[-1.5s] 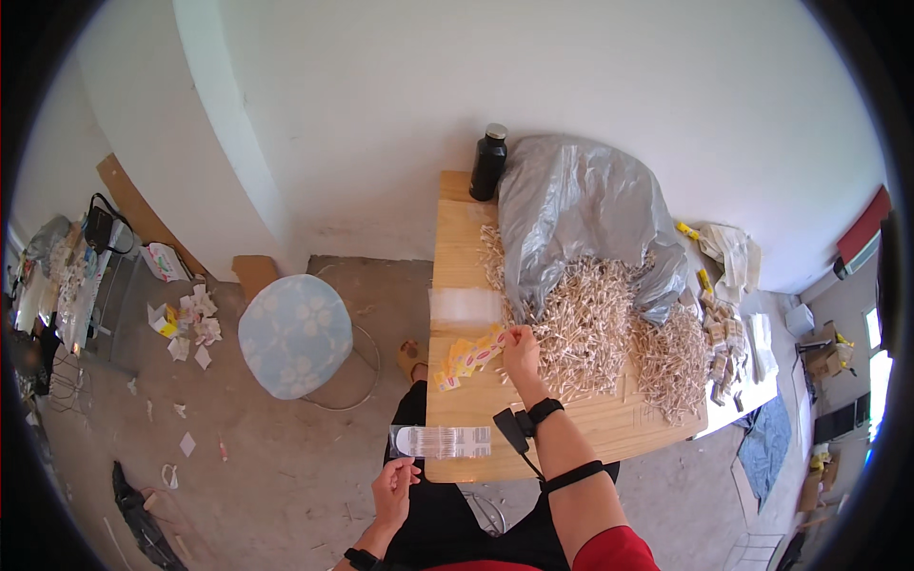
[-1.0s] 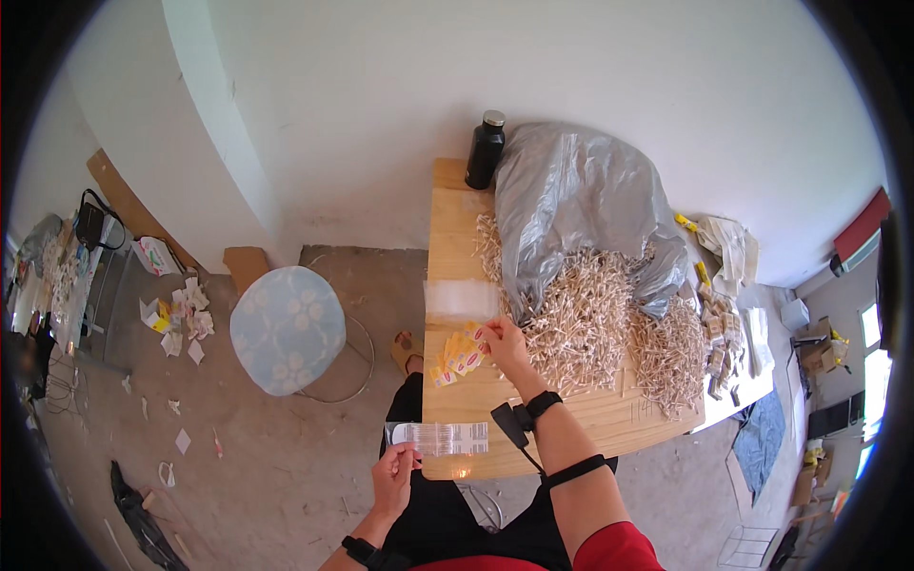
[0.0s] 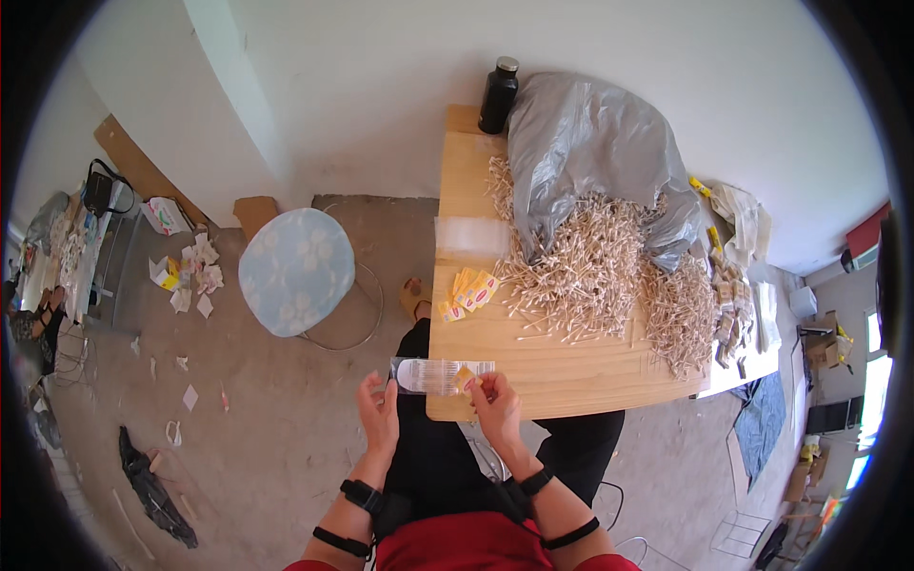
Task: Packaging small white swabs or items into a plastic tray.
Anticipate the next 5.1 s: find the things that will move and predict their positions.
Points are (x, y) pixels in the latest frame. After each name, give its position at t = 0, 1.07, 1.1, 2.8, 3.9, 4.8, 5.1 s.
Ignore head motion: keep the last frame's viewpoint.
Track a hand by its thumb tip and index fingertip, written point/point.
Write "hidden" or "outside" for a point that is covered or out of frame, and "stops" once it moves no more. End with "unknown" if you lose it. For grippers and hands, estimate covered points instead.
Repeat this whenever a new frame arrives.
small yellow paper label: (464, 378) (439, 378) (439, 377) (429, 375) stops
left hand: (393, 384)/(380, 375) (416, 381)/(417, 381) (415, 381)/(417, 381) (404, 369)/(408, 374) (438, 410)/(426, 370) (508, 386)/(512, 366) (504, 386)/(504, 378)
right hand: (472, 383)/(475, 381) (447, 372)/(454, 363) (448, 372)/(454, 363) (469, 367)/(466, 351) (449, 405)/(454, 372) (526, 337)/(531, 338) (529, 375)/(533, 376)

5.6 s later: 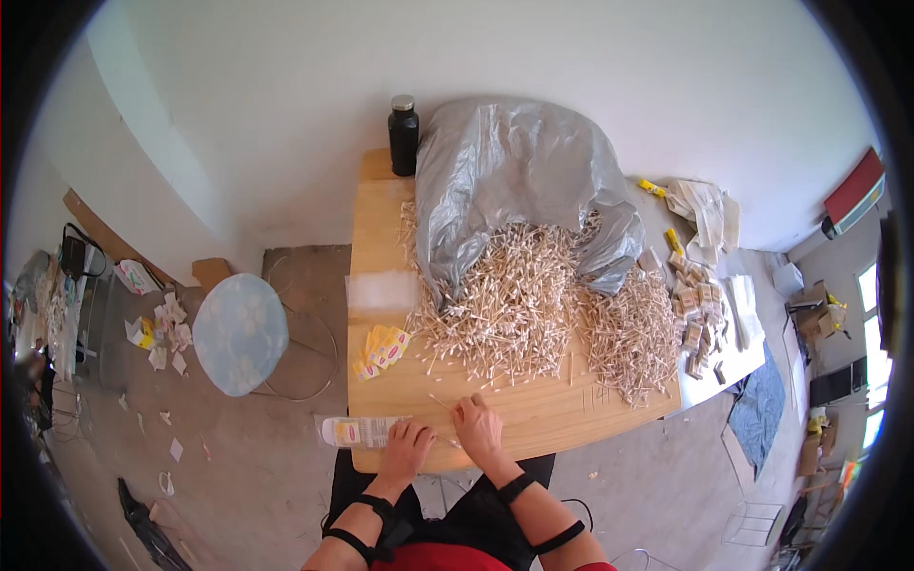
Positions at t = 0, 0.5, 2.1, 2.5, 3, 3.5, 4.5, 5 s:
left hand: (433, 439)/(433, 432) (435, 437)/(434, 430) (428, 426)/(432, 410) (436, 438)/(438, 421) stops
right hand: (455, 401)/(463, 402) (455, 409)/(460, 402) (373, 388)/(384, 387) (452, 410)/(455, 409) (471, 422)/(477, 420) (495, 414)/(497, 404) (477, 384)/(480, 382) (474, 377)/(476, 377)

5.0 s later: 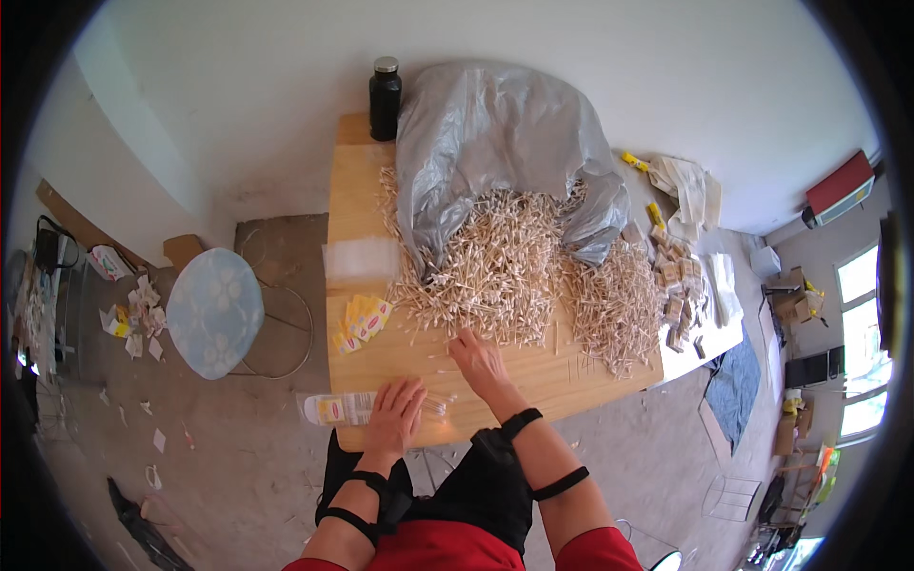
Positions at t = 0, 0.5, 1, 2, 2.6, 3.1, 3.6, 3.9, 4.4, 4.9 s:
right hand: (456, 350)/(457, 350) (476, 382)/(481, 377) (457, 391)/(459, 388) (460, 378)/(464, 370) (450, 350)/(460, 353) (454, 379)/(470, 373) (456, 384)/(462, 383) (459, 378)/(465, 375) (462, 370)/(467, 368) (448, 381)/(444, 373)

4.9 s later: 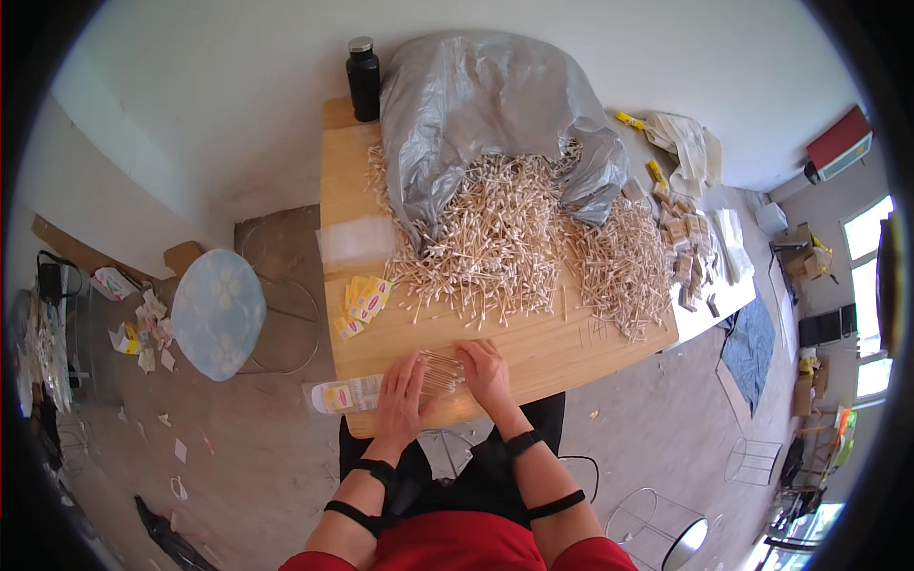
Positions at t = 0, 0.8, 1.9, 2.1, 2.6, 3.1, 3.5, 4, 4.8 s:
left hand: (433, 399)/(423, 361) (430, 397)/(430, 349) (423, 367)/(419, 342) (411, 370)/(407, 345) (429, 448)/(413, 410) (433, 409)/(419, 363) (425, 402)/(419, 363) (431, 402)/(422, 362) (389, 427)/(343, 381)
right hand: (459, 356)/(454, 348) (455, 382)/(460, 353) (459, 361)/(452, 344) (456, 364)/(448, 346) (426, 395)/(433, 353) (428, 391)/(434, 355) (437, 392)/(436, 357) (437, 385)/(436, 356) (430, 388)/(431, 357)

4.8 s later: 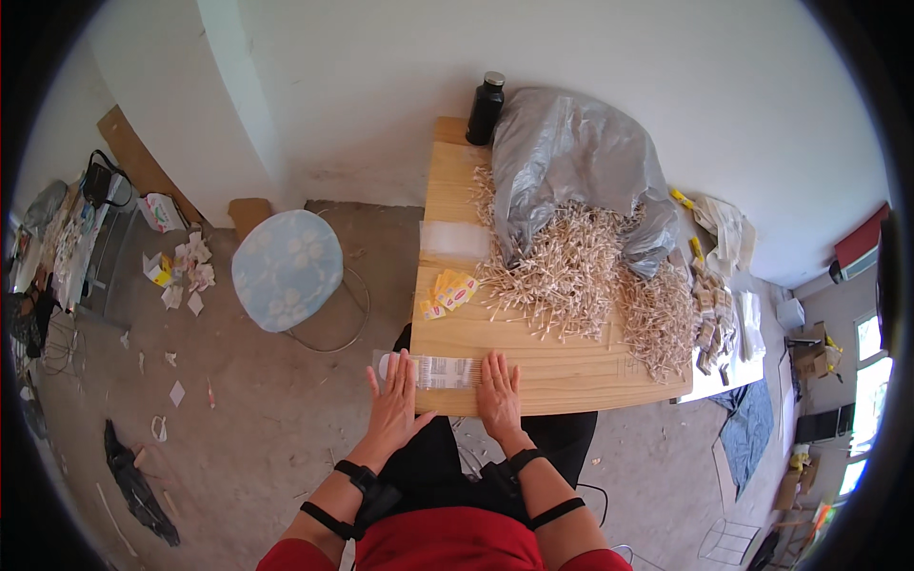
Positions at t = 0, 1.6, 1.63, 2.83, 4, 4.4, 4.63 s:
bunch of wooden cotton swabs: (487, 373) (458, 371) (458, 371) (407, 369) stops
handful of loose cotton swabs: hidden hidden hidden hidden (564, 268) (548, 297) (520, 331)
left hand: (433, 414)/(407, 359) (424, 422)/(420, 362) (425, 416)/(415, 359) (386, 360)/(387, 376) (472, 413)/(479, 411) (475, 395)/(478, 394) (486, 378)/(491, 362)
right hand: (478, 387)/(486, 359) (465, 383)/(471, 358) (469, 381)/(474, 357) (428, 365)/(427, 346) (541, 301)/(543, 268) (548, 322)/(552, 299) (530, 349)/(532, 326)

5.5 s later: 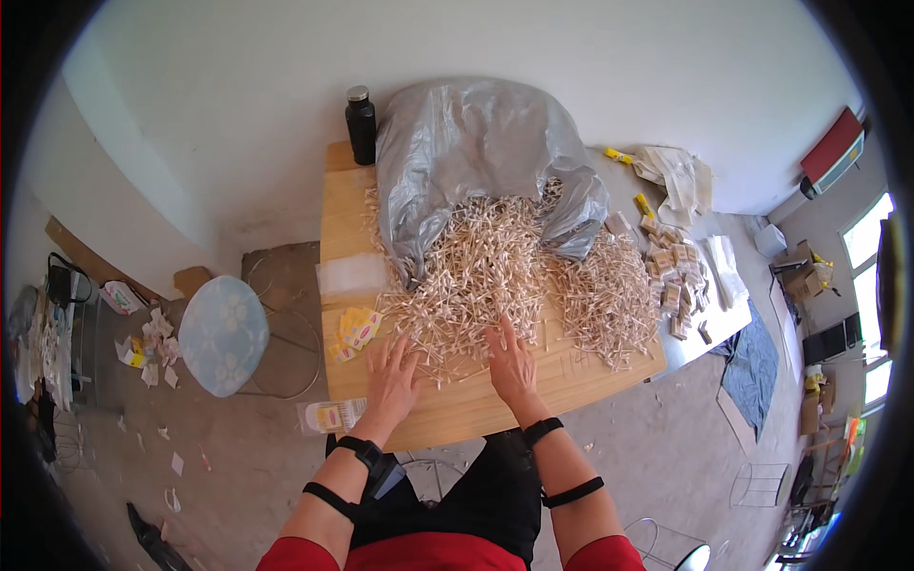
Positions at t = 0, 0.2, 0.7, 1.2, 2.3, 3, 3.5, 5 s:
small bunch of wooden cotton swabs: hidden hidden hidden (438, 410) (425, 413) (436, 416) (425, 426) (431, 428)
left hand: (418, 383)/(419, 357) (412, 405)/(412, 380) (400, 416)/(392, 398) (382, 374)/(375, 372) (404, 424)/(400, 421) (419, 422)/(413, 409) (421, 435)/(417, 429) (414, 441)/(408, 437)
right hand: (492, 358)/(489, 333) (472, 383)/(472, 368) (436, 392)/(439, 389) (447, 412)/(451, 402) (450, 402)/(456, 398) (456, 415)/(463, 407) (438, 409)/(440, 406) (453, 426)/(457, 424)

